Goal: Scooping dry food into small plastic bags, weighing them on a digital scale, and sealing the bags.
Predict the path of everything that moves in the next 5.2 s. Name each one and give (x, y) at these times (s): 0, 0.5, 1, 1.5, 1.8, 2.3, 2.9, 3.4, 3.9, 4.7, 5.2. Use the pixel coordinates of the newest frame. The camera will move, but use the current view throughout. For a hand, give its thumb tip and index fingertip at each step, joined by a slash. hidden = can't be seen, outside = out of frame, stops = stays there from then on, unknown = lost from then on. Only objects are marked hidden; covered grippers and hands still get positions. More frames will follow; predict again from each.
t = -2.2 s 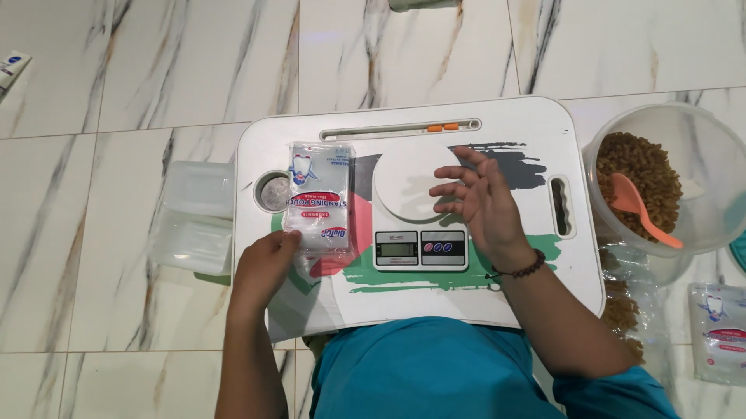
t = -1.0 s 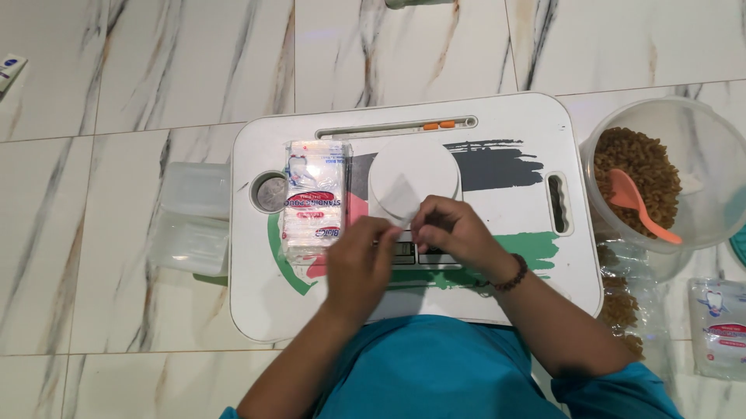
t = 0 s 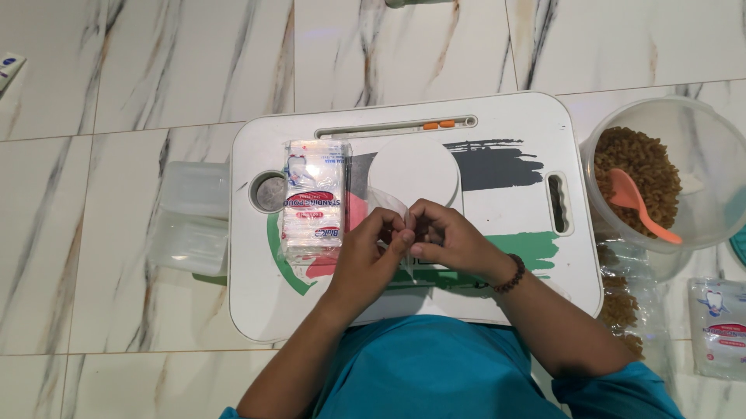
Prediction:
small clear plastic bag: (394, 219) (386, 211) (390, 213) (388, 209) (384, 212) (383, 210) (408, 226) (409, 229) (405, 222) (416, 224) (424, 219)
left hand: (410, 234)/(402, 232) (405, 241)/(402, 222) (395, 237)/(392, 241) (399, 233)/(394, 236) (402, 236)/(398, 237) (393, 228)/(388, 235) (420, 244)/(409, 185) (419, 248)/(420, 196) (392, 223)/(393, 191) (419, 240)/(421, 196) (421, 237)/(427, 193)
right hand: (410, 250)/(410, 234) (407, 243)/(408, 234) (403, 236)/(408, 226) (402, 229)/(407, 245) (406, 231)/(415, 250) (405, 227)/(405, 225) (429, 222)/(412, 233) (415, 239)/(409, 242) (412, 236)/(411, 201) (411, 239)/(408, 209) (418, 236)/(413, 210)

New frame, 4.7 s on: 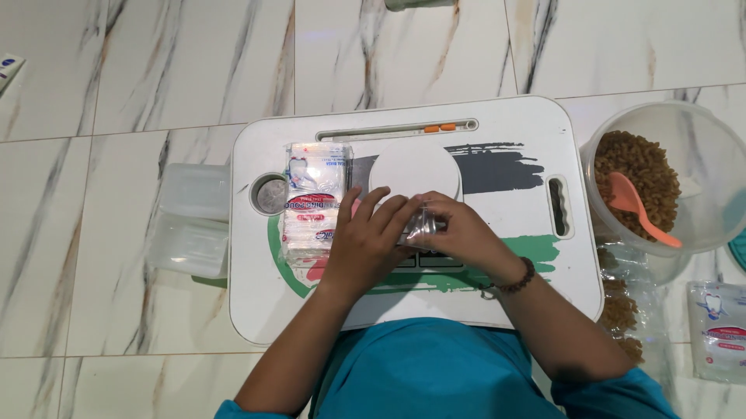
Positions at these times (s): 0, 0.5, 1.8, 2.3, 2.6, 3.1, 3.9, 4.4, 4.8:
small clear plastic bag: (415, 227) (422, 222) (353, 209) (355, 210) (358, 205) (351, 207) (357, 211) (364, 223) (369, 231)
orange plastic scoop: (632, 203) (632, 203) (636, 180) (643, 168) (644, 168) (660, 163) (663, 153) (461, 172) (391, 173)
left hand: (418, 243)/(420, 199) (419, 240)/(426, 196) (319, 186)/(354, 148) (318, 187)/(357, 147) (311, 186)/(360, 146) (303, 177)/(359, 149) (327, 179)/(369, 136) (341, 190)/(391, 155) (349, 206)/(412, 178)
right hand: (410, 242)/(407, 212) (417, 239)/(412, 213) (644, 191)/(645, 203) (657, 182)/(658, 178) (660, 183)/(656, 186) (683, 183)/(681, 178) (711, 182)/(694, 166) (536, 172)/(516, 160) (465, 162)/(451, 150)

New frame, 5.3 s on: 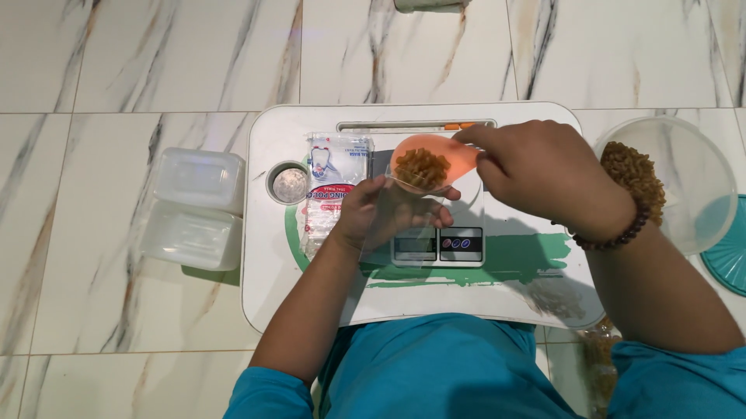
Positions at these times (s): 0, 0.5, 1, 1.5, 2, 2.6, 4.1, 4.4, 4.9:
small clear plastic bag: (400, 216) (394, 213) (397, 211) (402, 215) (409, 204) (442, 170) (452, 163) (463, 163) (446, 168)
orange plastic scoop: (438, 161) (431, 144) (606, 122) (606, 205) (624, 212) stops
left hand: (382, 178)/(438, 167) (368, 176)/(432, 166) (363, 176)/(425, 145) (364, 174)/(423, 146) (371, 165)/(429, 131) (439, 194)/(427, 197) (446, 202)/(433, 204) (437, 178)/(420, 160) (386, 156)/(380, 157)
right hand: (491, 161)/(465, 139) (482, 152)/(457, 121) (633, 156)/(622, 131) (621, 202)/(629, 197) (427, 231)/(422, 199) (440, 209)/(441, 185) (458, 191)/(454, 172) (492, 168)/(489, 159) (468, 172)/(483, 172)

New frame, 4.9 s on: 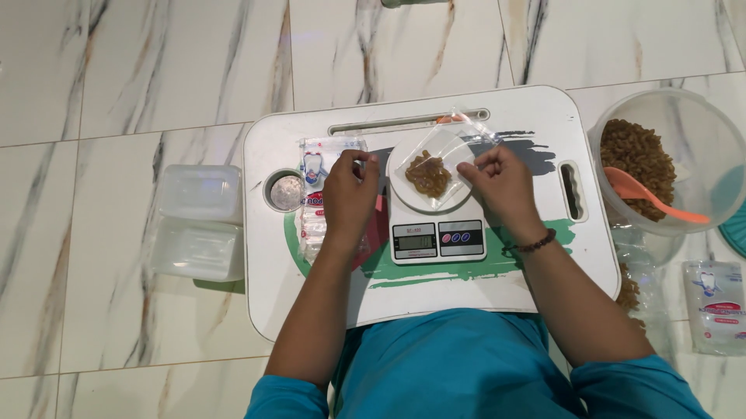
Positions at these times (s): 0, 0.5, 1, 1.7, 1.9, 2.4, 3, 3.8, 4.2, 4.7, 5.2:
small clear plastic bag: (437, 165) (437, 165) (437, 165) (434, 185) (434, 182) (439, 188) (423, 210) outside (641, 349) hidden hidden
left hand: (371, 158)/(367, 160) (369, 159)/(365, 160) (366, 157)/(361, 159) (428, 202)/(427, 183) (424, 204)/(422, 191) (430, 213)/(429, 195) (411, 188)/(421, 188) (375, 178)/(381, 169) (399, 193)/(396, 174) (367, 179)/(382, 173) (363, 215)/(319, 176)
right hand: (461, 165)/(477, 164) (503, 139)/(490, 158) (504, 138)/(492, 159) (462, 187)/(468, 182) (444, 209)/(459, 160) (447, 204)/(441, 189) (436, 212)/(434, 185) outside (646, 324)/(647, 335) (725, 259)/(740, 265) (437, 166)/(440, 142)

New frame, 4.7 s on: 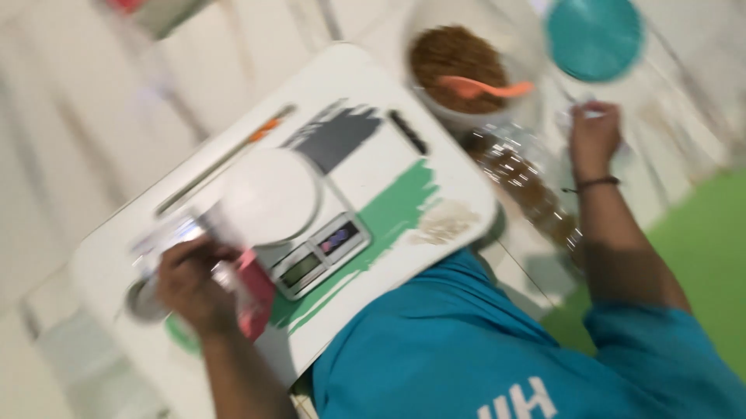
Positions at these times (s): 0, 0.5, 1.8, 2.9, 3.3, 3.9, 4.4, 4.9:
printed pack of plastic pouches: (192, 256) (192, 256) (274, 212) (264, 218) (268, 195) (252, 234) (149, 282) (128, 301)
small clear plastic bag: hidden hidden hidden hidden (211, 308) (256, 377) (209, 389) (186, 361)
left hand: (189, 256)/(200, 241) (218, 286)/(142, 280) (245, 302)/(232, 284) (235, 304)/(237, 310) (234, 338)/(235, 333) (220, 293)/(258, 289) (160, 315)/(181, 326) (124, 331)/(128, 336)
right hand: (577, 109)/(591, 107) (238, 210)/(225, 184) (297, 171)/(234, 205) (302, 163)/(252, 197) (297, 139)/(237, 173) (275, 178)/(215, 208) (271, 160)/(230, 154) (272, 157)/(234, 161)

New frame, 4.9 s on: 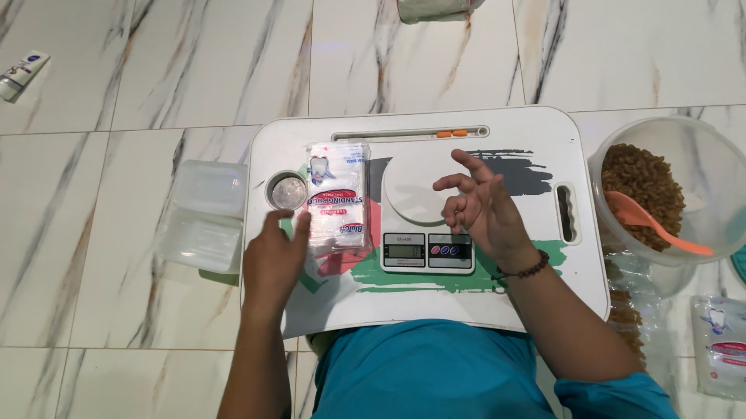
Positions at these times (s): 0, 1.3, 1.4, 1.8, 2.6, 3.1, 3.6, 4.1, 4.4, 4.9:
small clear plastic bag: (312, 268) (397, 226) (405, 236) (402, 225) (404, 227) (400, 222) (391, 217) (388, 211) stops
left hand: (301, 216)/(289, 220) (409, 233)/(396, 212) (417, 236)/(403, 210) (420, 234)/(402, 202) (417, 233)/(399, 200) (401, 239)/(397, 198) (411, 245)/(415, 203) (410, 240)/(416, 203) (412, 230)/(404, 201) (411, 239)/(406, 241)
right hand: (504, 171)/(454, 154) (411, 263)/(402, 232) (415, 263)/(410, 227) (417, 252)/(413, 222) (420, 242)/(411, 219) (414, 246)/(404, 222) (410, 246)/(407, 247) (415, 236)/(420, 247) (416, 229)/(415, 236) (414, 237)/(411, 242)

